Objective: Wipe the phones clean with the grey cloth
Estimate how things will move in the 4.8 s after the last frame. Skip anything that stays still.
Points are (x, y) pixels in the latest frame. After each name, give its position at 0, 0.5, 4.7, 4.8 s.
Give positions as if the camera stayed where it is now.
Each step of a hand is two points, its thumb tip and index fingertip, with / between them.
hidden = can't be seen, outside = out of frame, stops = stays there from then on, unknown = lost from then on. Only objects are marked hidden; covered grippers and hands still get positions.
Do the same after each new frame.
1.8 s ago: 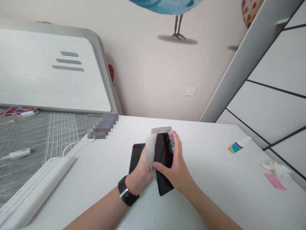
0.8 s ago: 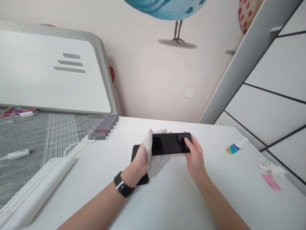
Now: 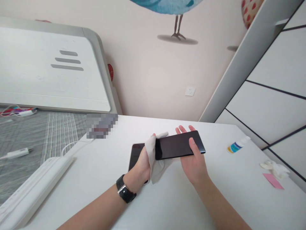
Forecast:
black smartphone: (180, 145) (183, 149) (168, 160) (167, 160)
left hand: (158, 133)/(171, 134) (158, 133)/(173, 136) (165, 143)/(173, 146) (164, 142)/(173, 144)
right hand: (191, 137)/(190, 128) (193, 141)/(192, 135) (170, 146)/(182, 129) (169, 147)/(181, 130)

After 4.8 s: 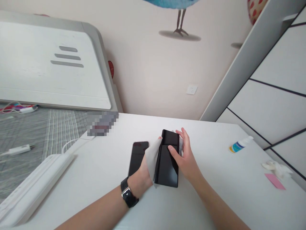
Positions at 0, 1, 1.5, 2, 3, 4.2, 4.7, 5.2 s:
black smartphone: (168, 159) (163, 141) (182, 147) (174, 158) (166, 161) hidden (175, 177) (166, 143)
grey cleaning cloth: (153, 160) (147, 145) (159, 161) (157, 167) (158, 158) (175, 161) (174, 152) (173, 161)
left hand: (165, 141)/(175, 143) (144, 127)/(156, 124) (160, 137)/(178, 144) (167, 142)/(180, 149) (156, 136)/(171, 138) (188, 166)/(188, 137) (187, 165)/(193, 140) (191, 179)/(200, 153)
right hand: (170, 145)/(182, 129) (179, 137)/(175, 139) (200, 131)/(196, 132) (176, 141)/(184, 130) (158, 161)/(168, 136) unknown

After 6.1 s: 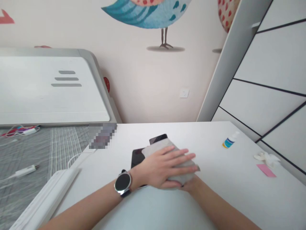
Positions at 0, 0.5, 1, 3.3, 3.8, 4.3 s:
black smartphone: (162, 144) (171, 172) (170, 172) (169, 144) (174, 163) (181, 146)
grey cleaning cloth: (170, 160) (166, 153) (162, 147) (176, 157) (178, 147) (184, 183)
left hand: (181, 185)/(195, 165) (177, 175)/(188, 153) (176, 168)/(186, 148) (187, 174)/(197, 156) (173, 139)/(169, 125) (168, 165)/(180, 156)
right hand: (174, 151)/(170, 147) (179, 155)/(178, 146) (170, 146)/(159, 149) (182, 151)/(187, 139) (178, 144)/(167, 139) (179, 139)/(175, 134)

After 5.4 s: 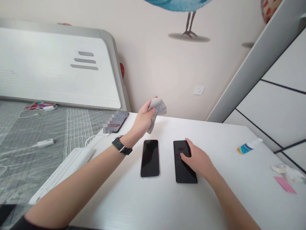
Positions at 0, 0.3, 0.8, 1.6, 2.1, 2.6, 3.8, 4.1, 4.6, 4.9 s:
grey cleaning cloth: (175, 135) (171, 126) (164, 133) stops
pink-backed smartphone: (150, 158) (150, 158) (150, 158) (158, 160) (160, 159) (159, 162) (159, 147) (160, 147) (160, 148) (161, 151)
clear phone case: (150, 160) (150, 160) (150, 160) (160, 162) (160, 162) (160, 165) (160, 148) (161, 148) (161, 149) (163, 151)
right hand: (182, 153)/(185, 138) (183, 153)/(185, 142) (173, 153)/(169, 148) (172, 150)/(165, 147) (176, 162)/(164, 153) (176, 163)/(164, 156) (169, 161)/(163, 145) (169, 159)/(164, 145) (170, 163)/(163, 148) (171, 165)/(166, 153)

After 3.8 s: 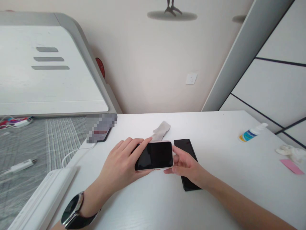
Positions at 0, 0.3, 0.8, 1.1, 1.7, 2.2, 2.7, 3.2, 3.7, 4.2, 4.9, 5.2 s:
grey cleaning cloth: (161, 132) (161, 132) (161, 132) (161, 132) (161, 132) (161, 132) (158, 135) (168, 129) (173, 138) (147, 149) (152, 149) (158, 142)
pink-backed smartphone: (153, 156) (155, 156) (155, 157) (158, 160) (148, 152) (127, 141) (129, 145) (135, 152) (137, 157) (140, 164) (142, 167) (144, 161)
clear phone case: (155, 157) (156, 157) (157, 158) (159, 160) (162, 160) (154, 179) (129, 206) stops
left hand: (153, 164)/(151, 140) (153, 163)/(152, 140) (151, 162)/(152, 141) (151, 168)/(154, 142) (151, 165)/(152, 141) (114, 130)/(143, 134) (121, 133)/(145, 139) (123, 136)/(154, 147) (126, 138)/(158, 151) (136, 145)/(151, 164) (146, 155)/(152, 162) (142, 149)/(156, 143)
right hand: (170, 170)/(160, 150) (169, 168)/(160, 150) (170, 171)/(160, 154) (172, 173)/(164, 161) (172, 171)/(164, 156) (177, 156)/(168, 148) (165, 141)/(158, 135) (166, 117)/(173, 129) (170, 116)/(176, 129) (143, 169)/(128, 154) (158, 171)/(140, 164) (163, 169)/(147, 160)

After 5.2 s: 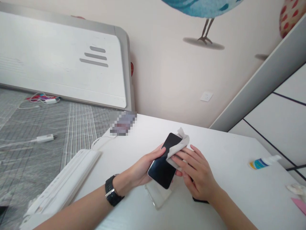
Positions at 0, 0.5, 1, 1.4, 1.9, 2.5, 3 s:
grey cleaning cloth: (178, 147) (175, 151) (174, 155) (179, 146) (171, 158) (175, 155) (163, 162)
pink-backed smartphone: (166, 160) (164, 174) (168, 173) (168, 167) (170, 161) (164, 167) (168, 152)
left hand: (168, 149)/(178, 147) (164, 145)/(179, 153) (165, 144)/(183, 153) (161, 141)/(178, 146) (161, 140)/(180, 151) (157, 138)/(175, 147) (156, 138)/(179, 147)
right hand: (182, 172)/(169, 160) (165, 191)/(164, 156) (167, 179)/(164, 157) (161, 188)/(164, 153) (156, 203)/(161, 155) (159, 205)/(161, 159) outside/(154, 168)

